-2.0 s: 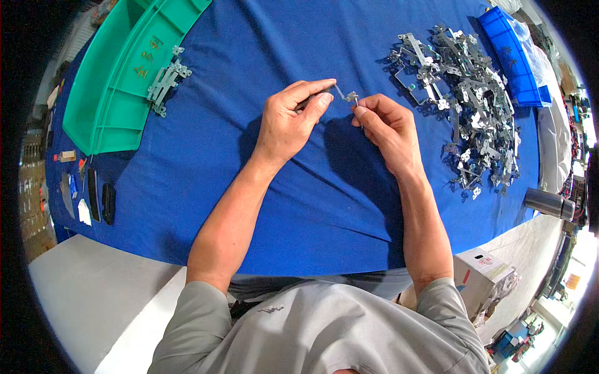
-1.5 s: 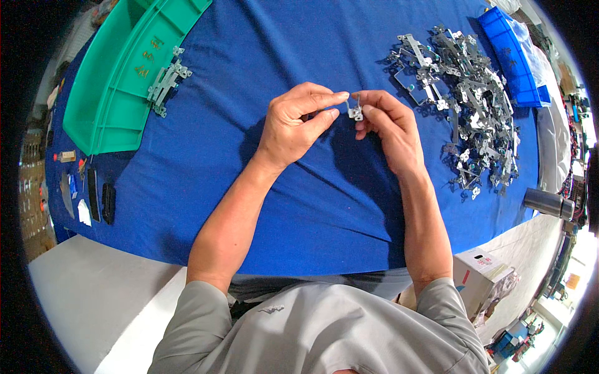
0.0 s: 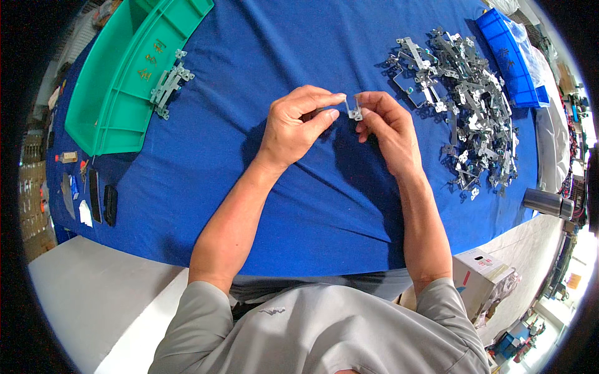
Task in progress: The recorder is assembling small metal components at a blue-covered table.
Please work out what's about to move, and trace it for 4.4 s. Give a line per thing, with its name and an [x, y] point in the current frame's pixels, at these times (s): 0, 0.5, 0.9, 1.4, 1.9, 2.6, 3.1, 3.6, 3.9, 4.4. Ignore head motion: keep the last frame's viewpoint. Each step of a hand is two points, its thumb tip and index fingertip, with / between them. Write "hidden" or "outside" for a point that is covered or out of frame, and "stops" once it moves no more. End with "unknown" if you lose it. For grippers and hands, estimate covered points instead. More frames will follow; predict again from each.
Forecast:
bent silver metal bracket: [349, 108] [341, 95] [337, 91] [344, 103] [342, 114] [339, 92] [348, 109] [340, 94] [336, 90] [346, 105]
thin metal pin tool: [358, 105] [374, 100] [356, 103] hidden hidden [355, 105] [356, 106] [373, 104] [355, 103] [356, 105]
left hand: [333, 114]/[340, 99] [331, 104]/[335, 92] [325, 97]/[328, 85] [326, 108]/[333, 93] [328, 118]/[337, 104] [326, 97]/[330, 86] [332, 112]/[341, 98] [330, 102]/[335, 90] [324, 95]/[327, 84] [332, 108]/[339, 93]
right hand: [363, 105]/[355, 106] [375, 97]/[368, 99] [360, 107]/[354, 110] [355, 112]/[352, 111] [356, 105]/[350, 112] [358, 108]/[354, 111] [363, 104]/[357, 103] [370, 100]/[364, 103] [358, 107]/[352, 109] [357, 109]/[355, 112]

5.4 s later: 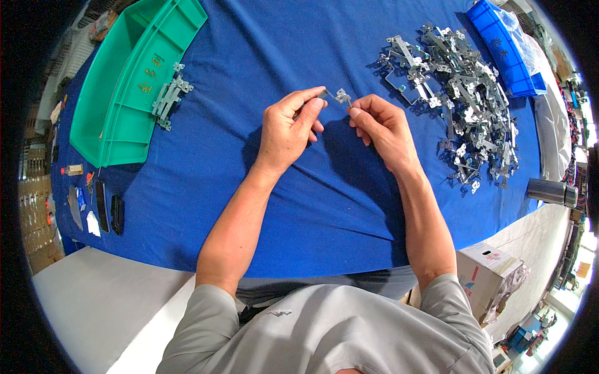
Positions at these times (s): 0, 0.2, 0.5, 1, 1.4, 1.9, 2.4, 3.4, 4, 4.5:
bent silver metal bracket: [331, 94] [338, 103] [342, 108] [333, 94] [336, 100] [336, 101] [345, 109] [336, 103] [329, 92] [335, 100]
thin metal pin tool: [350, 106] [351, 106] [351, 106] [366, 100] [349, 108] [349, 109] [350, 109] [351, 107] [352, 103] [349, 107]
left hand: [320, 100]/[324, 90] [323, 105]/[329, 92] [327, 111]/[334, 99] [325, 104]/[328, 91] [327, 104]/[328, 94] [327, 110]/[329, 93] [331, 114]/[335, 98] [328, 109]/[330, 94] [320, 100]/[323, 90] [325, 105]/[326, 93]
right hand: [354, 109]/[350, 112] [352, 111]/[350, 114] [356, 106]/[349, 107] [368, 98]/[361, 101] [351, 108]/[346, 111] [349, 113]/[349, 110] [362, 103]/[358, 103] [351, 110]/[350, 107] [357, 106]/[347, 107] [351, 110]/[346, 113]

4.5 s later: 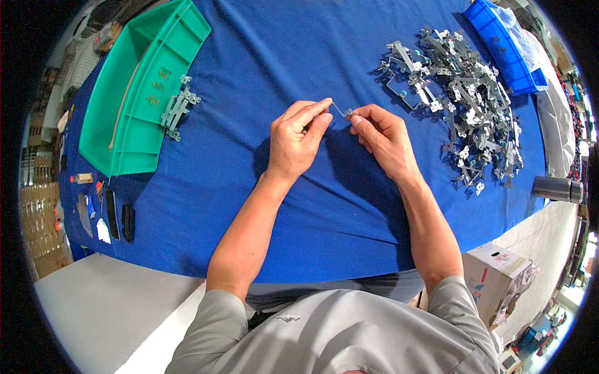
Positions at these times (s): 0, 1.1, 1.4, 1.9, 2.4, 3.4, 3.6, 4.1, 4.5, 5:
bent silver metal bracket: [338, 108] [335, 105] [337, 108] [342, 112] [333, 104] [346, 115] [342, 111] [315, 124] [329, 112] [344, 118]
left hand: [329, 114]/[329, 102] [325, 111]/[328, 100] [328, 113]/[329, 100] [332, 121]/[334, 104] [327, 112]/[327, 100] [336, 123]/[338, 107] [331, 119]/[332, 106] [315, 108]/[320, 94] [321, 110]/[326, 95] [332, 119]/[338, 106]
right hand: [354, 118]/[350, 121] [355, 117]/[349, 120] [354, 117]/[350, 121] [352, 119]/[352, 116] [358, 114]/[351, 116] [356, 120]/[358, 113] [359, 117]/[359, 113] [346, 130]/[346, 130] [353, 120]/[351, 120] [356, 118]/[355, 119]

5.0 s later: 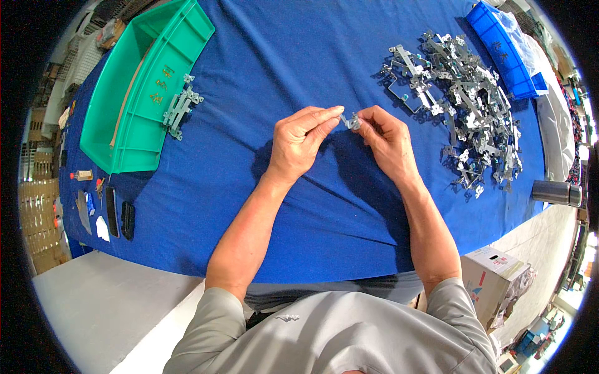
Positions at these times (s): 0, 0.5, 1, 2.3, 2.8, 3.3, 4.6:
bent silver metal bracket: [345, 121] [350, 128] [332, 109] [349, 123] [338, 113] stops
left hand: [334, 121]/[340, 109] [342, 128]/[344, 116] [319, 107]/[325, 101] [336, 123]/[341, 112] [327, 116]/[332, 108] [324, 112]/[328, 103] [323, 111]/[327, 105]

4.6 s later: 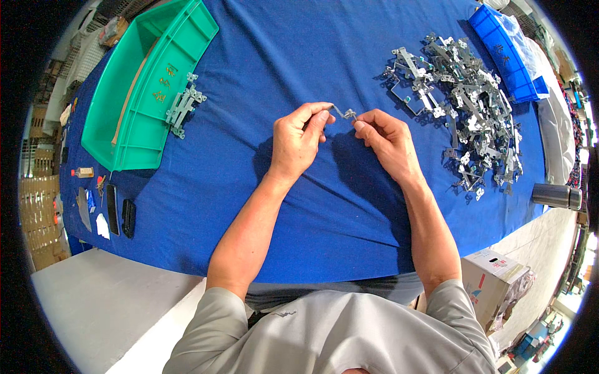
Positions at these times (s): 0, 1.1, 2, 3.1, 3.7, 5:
bent silver metal bracket: [339, 111] [337, 110] [355, 131] [354, 128] [338, 110] [338, 111]
left hand: [326, 112]/[330, 106] [325, 111]/[329, 104] [340, 124]/[345, 117] [339, 126]/[345, 118] [326, 112]/[330, 106] [326, 113]/[330, 106]
right hand: [357, 124]/[356, 125] [358, 123]/[356, 125] [371, 112]/[365, 115] [363, 120]/[355, 120] [358, 123]/[356, 126] [355, 124]/[352, 126]

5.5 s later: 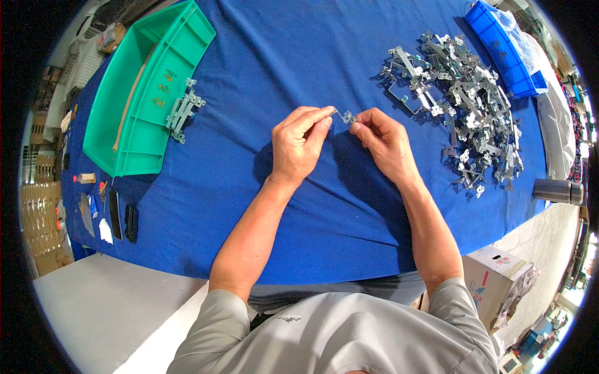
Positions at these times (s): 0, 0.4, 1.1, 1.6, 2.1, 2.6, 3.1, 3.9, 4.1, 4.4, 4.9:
right hand: [354, 126]/[355, 125] [353, 126]/[353, 123] [356, 122]/[351, 126] [354, 124]/[351, 127] [355, 125]/[357, 123] [365, 115]/[363, 115] [355, 123]/[352, 126] [361, 119]/[361, 118] [360, 120]/[355, 123] [354, 124]/[352, 127] [354, 124]/[356, 125]

